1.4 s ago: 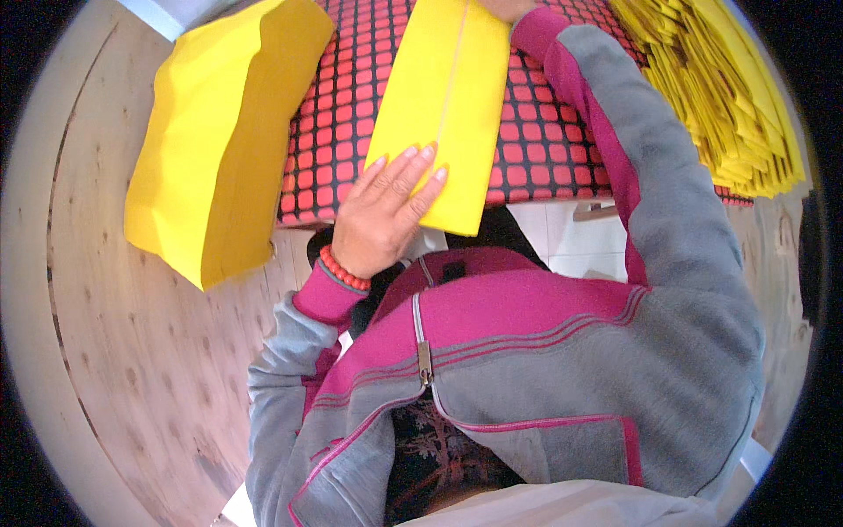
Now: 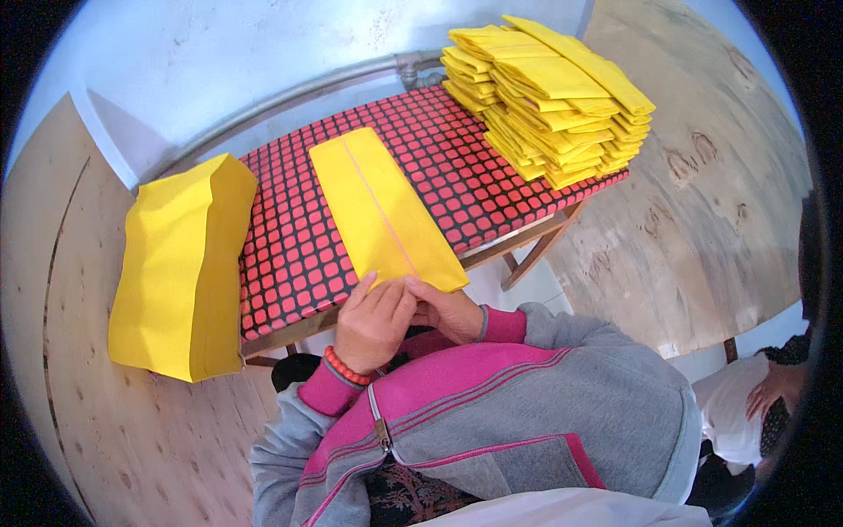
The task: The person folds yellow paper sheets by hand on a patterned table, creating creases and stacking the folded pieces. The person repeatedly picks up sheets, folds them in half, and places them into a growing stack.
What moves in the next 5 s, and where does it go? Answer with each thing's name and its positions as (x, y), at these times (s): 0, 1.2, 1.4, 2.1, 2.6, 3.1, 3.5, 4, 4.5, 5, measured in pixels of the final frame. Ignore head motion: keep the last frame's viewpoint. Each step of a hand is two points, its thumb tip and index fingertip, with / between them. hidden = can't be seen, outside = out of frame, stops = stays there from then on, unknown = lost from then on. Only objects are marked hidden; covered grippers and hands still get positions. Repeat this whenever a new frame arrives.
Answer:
folded yellow paper packet: (382, 213) (478, 70) (543, 39) (572, 71) (528, 103) hidden hidden hidden hidden hidden
bunch of unfolded yellow paper sheets: (165, 270) (165, 270) (165, 270) (165, 270) (165, 270) (165, 270) (165, 270) (165, 270) (167, 310) (169, 320)
left hand: (407, 310)/(411, 289) (389, 328)/(397, 328) (371, 321)/(379, 322) (361, 325)/(371, 327) (337, 355)/(343, 352) (323, 375)/(329, 372) (314, 387)/(320, 385) (174, 420)/(173, 405) (160, 371)/(159, 347) (171, 381)/(167, 359)
right hand: (408, 280)/(392, 273) (578, 130)/(563, 110) (605, 85)/(585, 75) (627, 104)/(611, 102) (441, 333)/(449, 339) (349, 277)/(345, 263) (353, 283)/(350, 268) (329, 399)/(323, 380) (202, 359)/(183, 360) (191, 356)/(182, 355)

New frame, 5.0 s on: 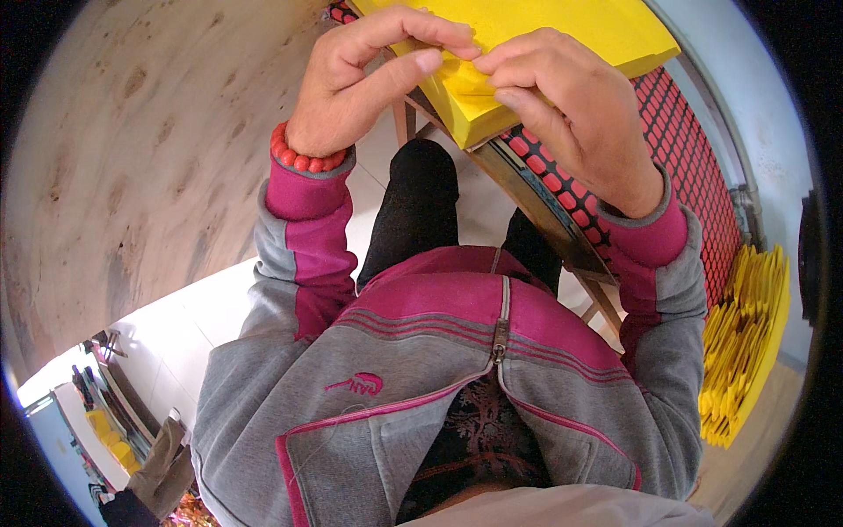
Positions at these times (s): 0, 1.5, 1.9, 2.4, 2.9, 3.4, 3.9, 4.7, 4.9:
bunch of unfolded yellow paper sheets: (507, 24) (496, 32) (492, 32) (490, 36) (488, 37) (480, 39) stops
left hand: (416, 56)/(449, 37) (444, 70)/(452, 59) (428, 50)/(424, 35) (434, 69)/(439, 55) (422, 53)/(423, 36) (408, 79)/(435, 62) (418, 70)/(432, 53) (407, 49)/(416, 42) (407, 72)/(429, 59)
right hand: (504, 90)/(501, 76) (513, 80)/(519, 65) (496, 95)/(502, 68) (511, 78)/(516, 66) (500, 89)/(508, 72) stops

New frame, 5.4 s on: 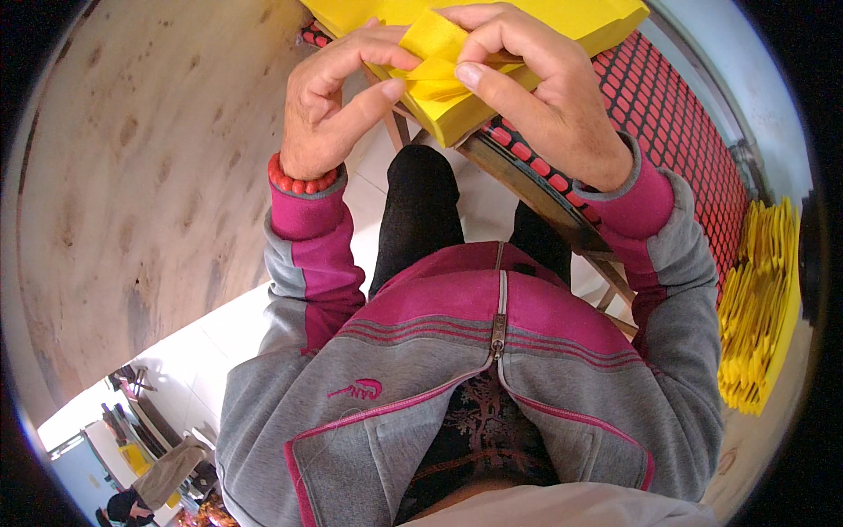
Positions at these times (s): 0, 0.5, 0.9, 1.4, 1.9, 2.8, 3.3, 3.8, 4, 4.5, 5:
bunch of unfolded yellow paper sheets: (444, 40) (450, 27) (450, 22) (441, 18) (421, 52) (464, 6) (454, 20) (444, 27) stops
left hand: (391, 89)/(410, 66) (400, 91)/(410, 69) (413, 84)/(410, 69) (408, 76)/(412, 62) (373, 37)/(363, 26) (398, 40)/(384, 31) (402, 52)/(430, 48) (392, 68)/(419, 60) (411, 68)/(415, 56) (389, 49)/(391, 42) (396, 82)/(409, 61)
right hand: (468, 73)/(472, 61) (475, 69)/(473, 63) (466, 55)/(464, 53) (471, 76)/(467, 29) (546, 246)/(556, 241) (538, 206)/(549, 198) (486, 102)/(485, 64) (457, 83)/(468, 66) (457, 80)/(476, 58) (462, 82)/(471, 63) (465, 81)/(482, 62)

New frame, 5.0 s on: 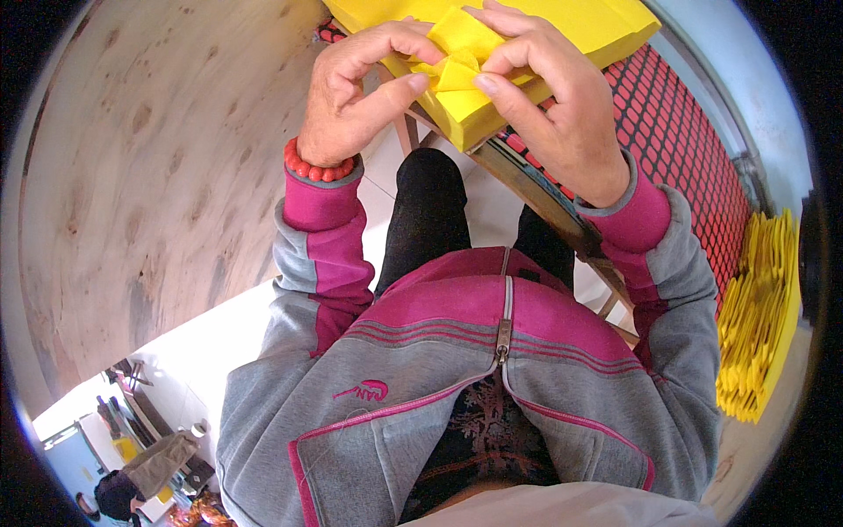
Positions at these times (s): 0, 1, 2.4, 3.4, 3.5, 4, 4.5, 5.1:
bunch of unfolded yellow paper sheets: (468, 33) (469, 34) (468, 35) (481, 57) (492, 50) (491, 33) (466, 27) (467, 32)
left hand: (419, 83)/(432, 64) (419, 68)/(430, 58) (409, 82)/(433, 67) (403, 60)/(430, 53) (406, 59)/(436, 54) (416, 56)/(453, 56) (414, 55)/(452, 52) (425, 69)/(433, 61)
right hand: (487, 86)/(505, 69) (481, 87)/(496, 70) (478, 85)/(496, 70) (555, 178)/(569, 164) (556, 178)/(569, 164) (518, 245)/(525, 227) (480, 90)/(482, 66) (481, 80)/(501, 61)

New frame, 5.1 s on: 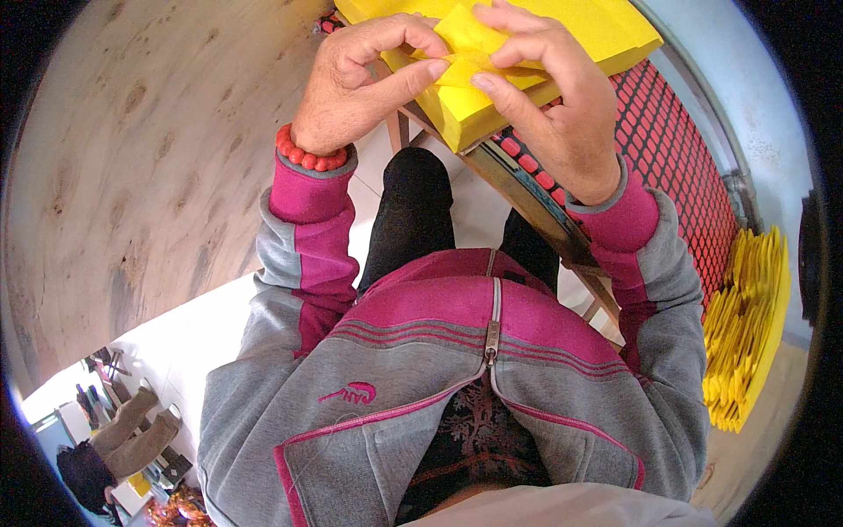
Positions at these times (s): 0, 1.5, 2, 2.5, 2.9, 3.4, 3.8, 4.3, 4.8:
bunch of unfolded yellow paper sheets: (474, 33) (476, 35) (471, 37) (471, 35) (469, 35) (436, 92) (452, 79) (504, 33) (500, 32)
left hand: (427, 66)/(437, 59) (410, 46)/(407, 34) (400, 58)/(409, 46) (424, 73)/(430, 57) (425, 69)/(429, 56) (427, 42)/(425, 35) (418, 26)/(408, 23) (416, 54)/(433, 53) (427, 48)/(451, 51)
right hand: (483, 81)/(505, 64) (484, 83)/(508, 63) (480, 78)/(497, 65) (480, 76)/(502, 66) (479, 78)/(502, 65) (483, 264)/(482, 258) (542, 179)/(552, 167) (507, 243)/(514, 227) (494, 119)/(481, 96)

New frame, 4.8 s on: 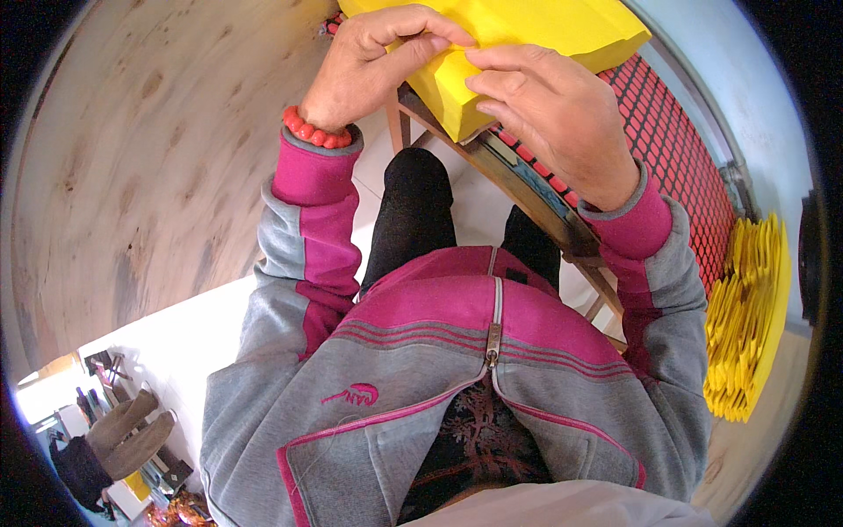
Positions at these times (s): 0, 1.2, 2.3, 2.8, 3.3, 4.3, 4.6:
bunch of unfolded yellow paper sheets: (494, 26) (468, 34) stops
left hand: (428, 43)/(450, 46) (431, 46)/(425, 38) (426, 49)/(425, 49) (427, 50)/(429, 50) (424, 63)/(432, 41) (430, 45)/(430, 38) (426, 45)/(419, 37)
right hand: (490, 103)/(478, 82) (480, 85)/(489, 68) (480, 80)/(494, 51) (477, 81)/(491, 67) (486, 74)/(501, 62) (479, 87)/(494, 67) (479, 84)/(491, 69)

